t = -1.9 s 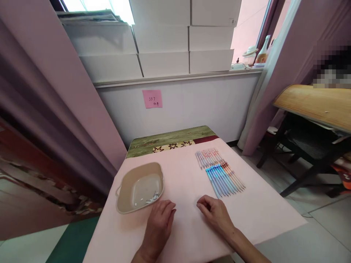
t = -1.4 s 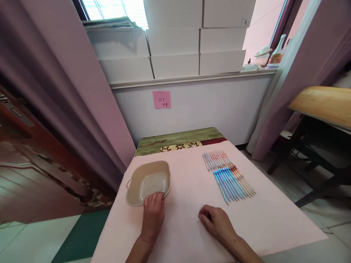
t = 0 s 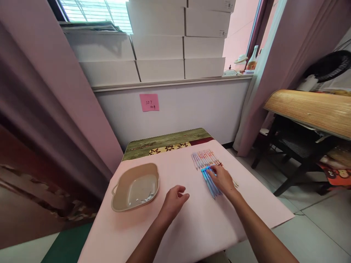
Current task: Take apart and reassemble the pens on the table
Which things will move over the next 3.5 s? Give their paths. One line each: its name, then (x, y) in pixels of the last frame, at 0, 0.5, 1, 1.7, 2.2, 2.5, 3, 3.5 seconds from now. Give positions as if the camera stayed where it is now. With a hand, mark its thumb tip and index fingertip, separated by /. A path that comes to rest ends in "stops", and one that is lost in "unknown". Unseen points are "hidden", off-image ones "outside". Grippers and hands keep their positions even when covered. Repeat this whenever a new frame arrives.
bunch of blue and orange pens: (215, 181) (218, 176) (218, 175) (217, 175) (215, 176) (212, 174) (158, 166) (135, 175)
left hand: (188, 193)/(187, 188) (207, 173)/(205, 174) (212, 177)/(208, 175) unknown
right hand: (208, 170)/(210, 168) (221, 168)/(227, 171) (221, 173)/(226, 175) (217, 174)/(219, 178) (216, 177)/(217, 180) (213, 178)/(214, 179) (169, 174)/(166, 171) (148, 187)/(147, 179)

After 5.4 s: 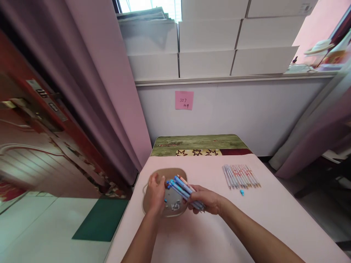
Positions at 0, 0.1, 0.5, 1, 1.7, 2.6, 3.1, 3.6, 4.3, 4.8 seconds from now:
beige plastic basin: (166, 192) (166, 192) (166, 192) (166, 192) (166, 192) (171, 192) (173, 197) (173, 201) (176, 203) (176, 203)
bunch of blue and orange pens: (186, 192) (192, 195) (239, 198) (221, 204) (227, 203) (236, 214) stops
small turquoise pen cap: (242, 192) (242, 192) (242, 192) (242, 192) (242, 192) (244, 190) (218, 188) (164, 217) stops
blue pen: hidden hidden hidden hidden hidden hidden hidden hidden (185, 189) (178, 188)
right hand: (190, 203)/(182, 194) (197, 205)/(188, 198) (235, 211)/(221, 200) (217, 222)/(205, 208) (226, 224)/(217, 202) (244, 192)/(244, 190) (220, 188)/(221, 191) (241, 194)/(241, 194) (190, 196)/(190, 207) (188, 189)/(187, 203)

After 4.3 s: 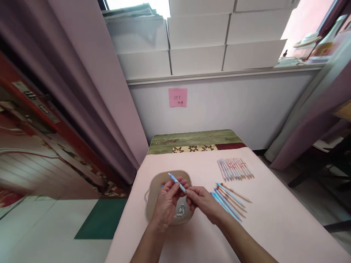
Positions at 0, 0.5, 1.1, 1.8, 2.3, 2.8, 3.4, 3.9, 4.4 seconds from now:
orange pen: (237, 194) (237, 194) (237, 194) (237, 194) (228, 185) (221, 177) (173, 186) (171, 185) (176, 185)
left hand: (181, 183)/(182, 179) (172, 178)/(171, 178) (161, 180)/(160, 179) (159, 194)/(162, 191) (161, 189)/(159, 185) (179, 184)/(177, 182) (172, 183)/(170, 181) (169, 182)/(167, 181) (161, 182)/(159, 180)
right hand: (183, 189)/(183, 200) (182, 184)/(182, 197) (184, 187)/(186, 186) (181, 185)/(178, 183) (225, 183)/(224, 186) (224, 186)/(224, 188) (175, 198)/(178, 198) (178, 186)/(178, 192) (185, 190)/(188, 188)

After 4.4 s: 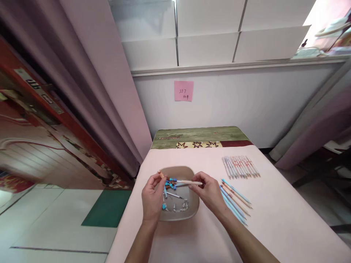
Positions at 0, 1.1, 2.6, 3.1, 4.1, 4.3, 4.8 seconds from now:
orange pen: (181, 181) (174, 184) hidden hidden hidden hidden hidden
light blue pen: (236, 192) (236, 192) (195, 186) (178, 181) (190, 180) (191, 176) (179, 181)
left hand: (165, 178)/(164, 176) (174, 190)/(174, 190) (194, 181)/(193, 178) (177, 177)/(176, 176) (171, 187)/(171, 186) (167, 185)/(164, 178) (163, 184)/(161, 176)
right hand: (190, 186)/(193, 185) (182, 189)/(173, 174) (200, 190)/(194, 197) (188, 179)/(183, 196) (188, 183)/(190, 186) (191, 177)/(190, 177) (187, 179)/(182, 173)

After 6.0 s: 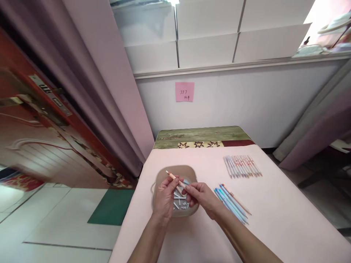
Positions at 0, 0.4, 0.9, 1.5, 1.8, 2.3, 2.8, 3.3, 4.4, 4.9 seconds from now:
orange pen: (178, 180) (174, 180) (179, 185) (187, 183) (184, 177) (185, 178) hidden hidden hidden hidden
orange pen: (239, 202) (239, 202) (239, 202) (239, 202) (239, 202) (228, 190) (219, 178) (175, 182) (184, 183) (180, 178)
left hand: (178, 179)/(177, 178) (174, 177)/(173, 176) (168, 175)/(168, 175) (171, 185)/(170, 183) (167, 184)/(164, 177) (164, 185)/(162, 181) (177, 182)/(177, 180) (178, 180)/(178, 179) (173, 183)/(172, 180) (176, 190)/(177, 187)
right hand: (185, 187)/(185, 194) (182, 185)/(184, 194) (189, 190)/(192, 190) (192, 183)/(194, 184) (190, 179)/(189, 179) (226, 182)/(226, 186) (220, 186)/(220, 188) (184, 188)/(185, 196) (192, 187)/(192, 186) (185, 183)/(183, 179)

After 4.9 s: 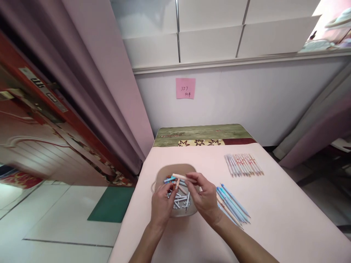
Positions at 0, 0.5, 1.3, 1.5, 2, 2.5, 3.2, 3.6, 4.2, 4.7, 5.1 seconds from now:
periwinkle blue pen: hidden hidden (231, 198) (231, 198) (187, 180) (180, 178) (189, 183) (189, 181) (178, 179) (178, 179) hidden
light blue pen: hidden hidden hidden hidden (238, 205) (238, 205) (238, 205) (238, 205) (235, 200) (232, 197) (195, 186)
left hand: (177, 189)/(178, 187) (176, 187)/(172, 178) (158, 186)/(154, 179) (161, 188)/(157, 180) (192, 180)/(190, 175) (181, 176)/(180, 174) (174, 178)/(172, 175) (174, 187)/(176, 183) (161, 181)/(162, 173) (158, 188)/(155, 179) (192, 181)/(192, 176)
right hand: (188, 183)/(186, 179) (190, 179)/(189, 178) (234, 193)/(234, 197) (240, 199)/(239, 205) (194, 184)/(192, 189) (191, 178)/(189, 191) (194, 184)/(196, 182) (194, 181)/(194, 182) (207, 174)/(205, 171) (241, 200)/(240, 205) (197, 184)/(196, 191)

